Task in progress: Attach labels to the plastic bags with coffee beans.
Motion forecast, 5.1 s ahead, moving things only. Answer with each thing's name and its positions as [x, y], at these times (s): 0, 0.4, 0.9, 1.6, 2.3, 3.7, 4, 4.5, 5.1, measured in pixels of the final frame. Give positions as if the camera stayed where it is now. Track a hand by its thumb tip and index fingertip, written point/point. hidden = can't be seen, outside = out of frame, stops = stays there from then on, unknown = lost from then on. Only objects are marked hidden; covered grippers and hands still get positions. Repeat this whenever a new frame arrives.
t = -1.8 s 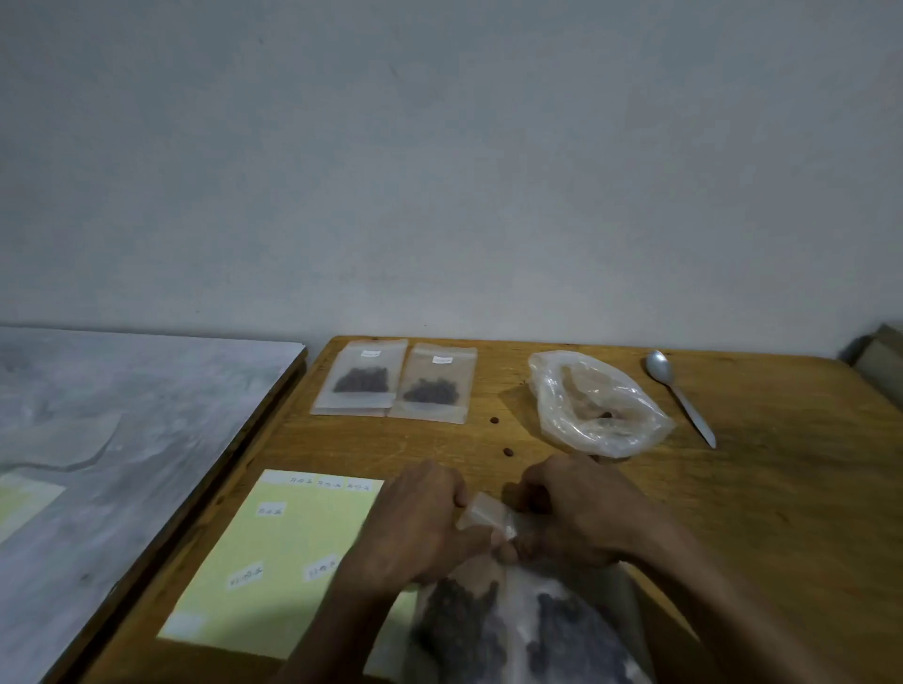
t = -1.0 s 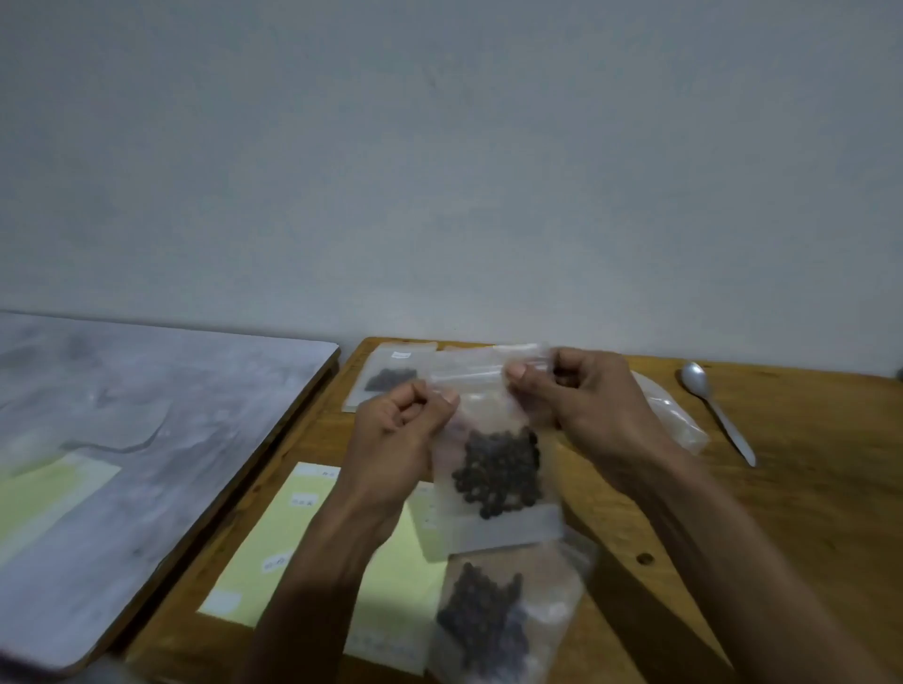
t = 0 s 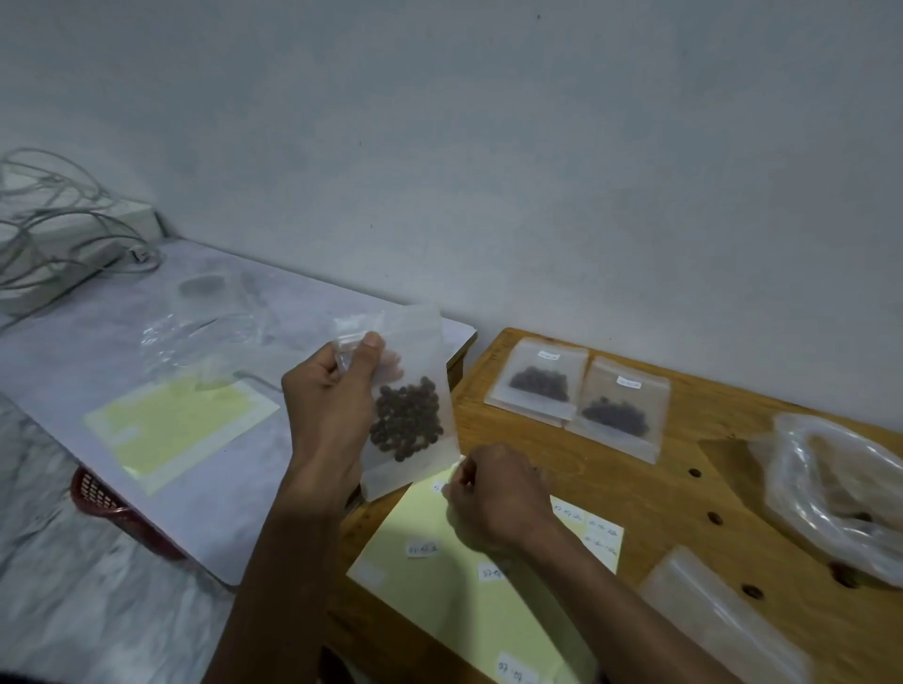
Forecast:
zip bag of coffee beans: [402, 402] [452, 425] [517, 452] [569, 403] [630, 402] hidden [639, 403] stops
zip bag of coffee beans: [705, 621] [705, 621] [705, 621] [705, 621] [705, 621] [630, 460] [467, 406] [459, 422] [528, 458]
small white label: [442, 487] [466, 393] [525, 388] [572, 354] [638, 377] hidden [633, 380] stops
small white label: [491, 571] [491, 571] [491, 571] [491, 571] [491, 571] [491, 571] [491, 571] [488, 571] [529, 409]
left hand: [376, 334]/[384, 341] [430, 349]/[446, 363] [523, 382]/[519, 368] [570, 395]/[520, 352] [634, 398]/[610, 370] [621, 404]/[622, 399] [448, 355]/[459, 355] [440, 367]/[448, 369] [519, 392]/[532, 404]
right hand: [450, 476]/[457, 492] [480, 391]/[495, 405] [527, 381]/[554, 387] [593, 407]/[611, 381] [654, 400]/[662, 394] [717, 397]/[717, 396] [518, 536]/[527, 547] [510, 560]/[514, 577] [547, 406]/[560, 387]

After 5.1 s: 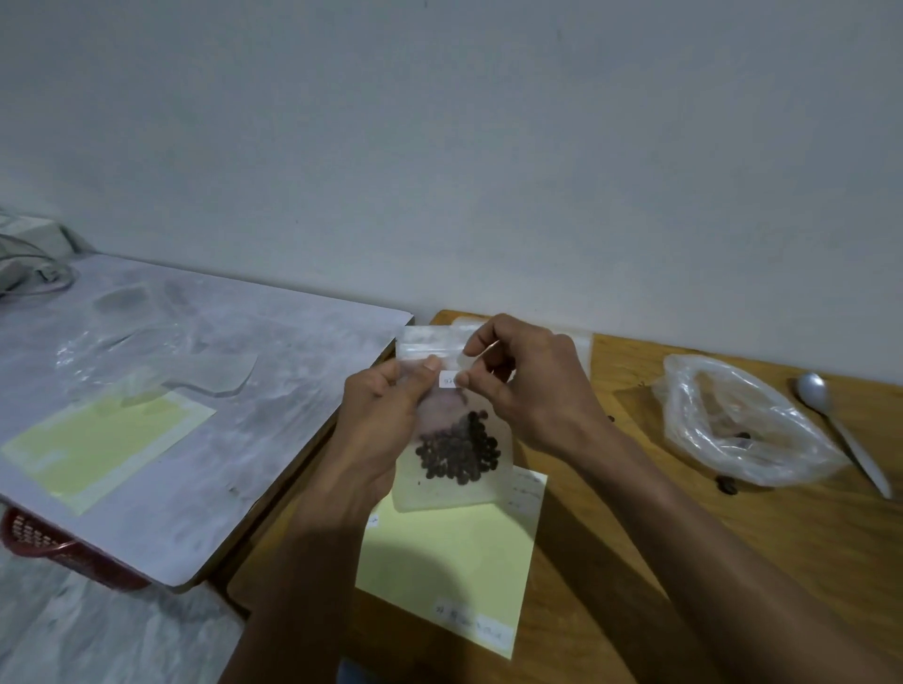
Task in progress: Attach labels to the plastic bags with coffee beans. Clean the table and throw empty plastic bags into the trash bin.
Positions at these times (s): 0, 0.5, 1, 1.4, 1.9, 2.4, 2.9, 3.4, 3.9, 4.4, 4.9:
zip bag of coffee beans: [454, 423] [473, 433] [507, 353] stops
small white label: [450, 378] [480, 386] [515, 306] [512, 323] stops
left hand: [435, 362]/[448, 372] [470, 378]/[465, 369] [523, 355]/[492, 309] [514, 348]/[489, 319] [555, 375]/[545, 354] [584, 452]/[583, 440] [599, 460]/[594, 445] [608, 464]/[609, 447] [606, 465]/[607, 451] [610, 463]/[607, 449] [613, 460]/[607, 447]
right hand: [458, 371]/[468, 353] [484, 391]/[501, 374] [527, 326]/[546, 309] [520, 335]/[536, 323] [567, 446]/[554, 447] [601, 434]/[597, 439] [694, 481]/[674, 461] [735, 474]/[720, 473] [810, 483]/[795, 467] [804, 465]/[800, 472] [765, 466]/[759, 490]

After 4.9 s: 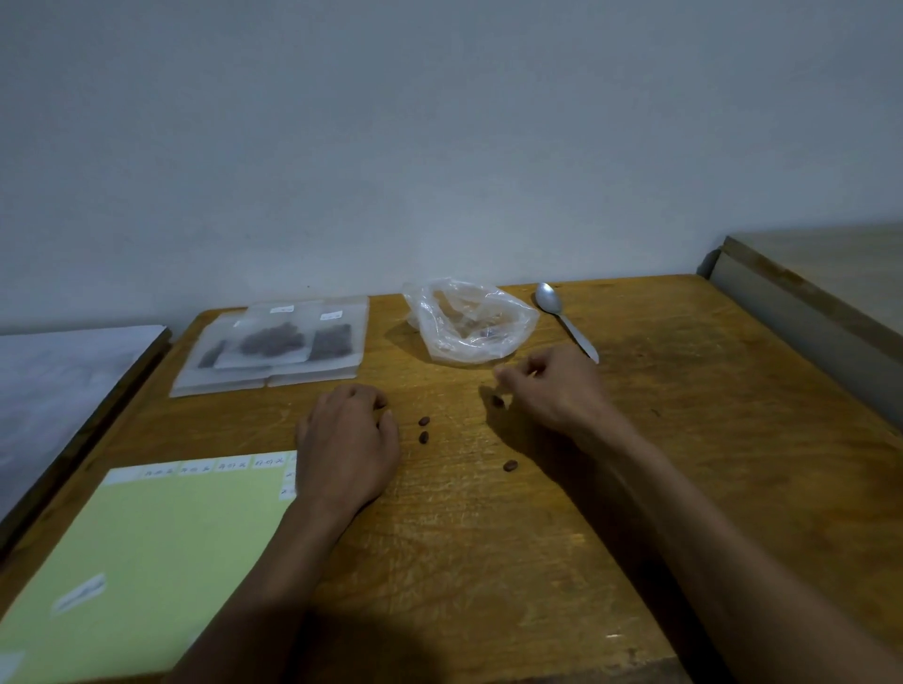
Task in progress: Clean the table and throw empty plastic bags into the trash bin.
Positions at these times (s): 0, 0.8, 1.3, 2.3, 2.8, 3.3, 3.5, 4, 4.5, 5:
left hand: [386, 408]/[384, 398] [388, 407]/[385, 396] [387, 408]/[385, 398] [474, 413]/[473, 401] [555, 431]/[548, 416] [568, 439]/[558, 421] [567, 438]/[557, 422] [565, 445]/[555, 426] [608, 452]/[598, 431] outside
right hand: [502, 367]/[505, 389] [417, 408]/[413, 407] [435, 372]/[437, 404] [501, 468]/[500, 455] [657, 464]/[651, 496] [636, 538]/[639, 547] [657, 495]/[652, 525] outside/[518, 670] [619, 491]/[630, 521] outside

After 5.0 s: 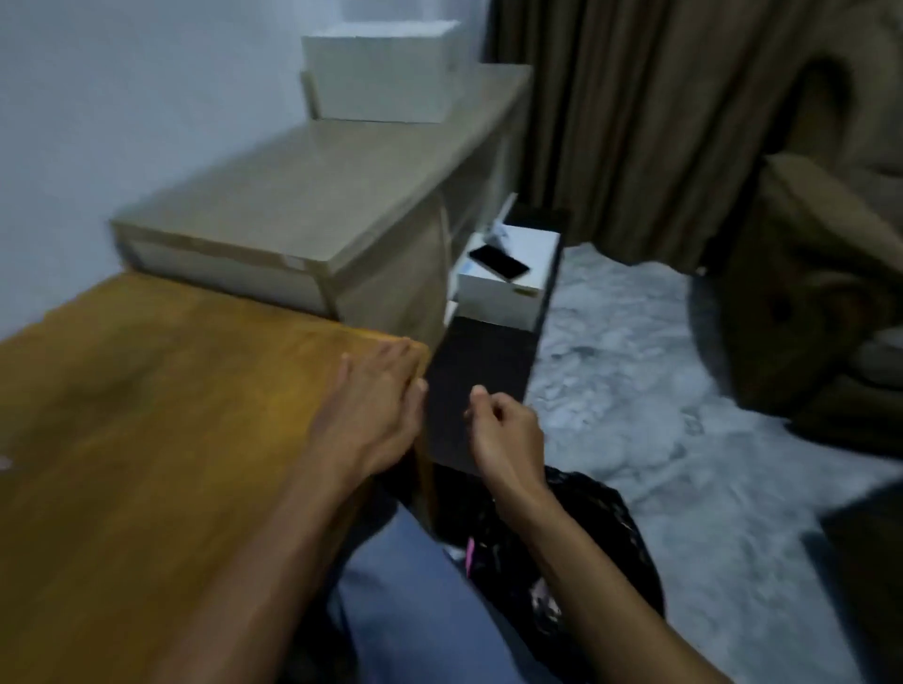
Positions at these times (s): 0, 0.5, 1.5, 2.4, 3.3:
crumpled clear plastic bag: outside outside outside outside [583, 447]
left hand: [418, 376]/[418, 342] [418, 375]/[423, 337] [184, 463]/[187, 404] outside [541, 451]/[537, 423]
right hand: [478, 384]/[466, 425] [524, 480]/[549, 485] [153, 445]/[147, 439] outside [608, 490]/[623, 420]

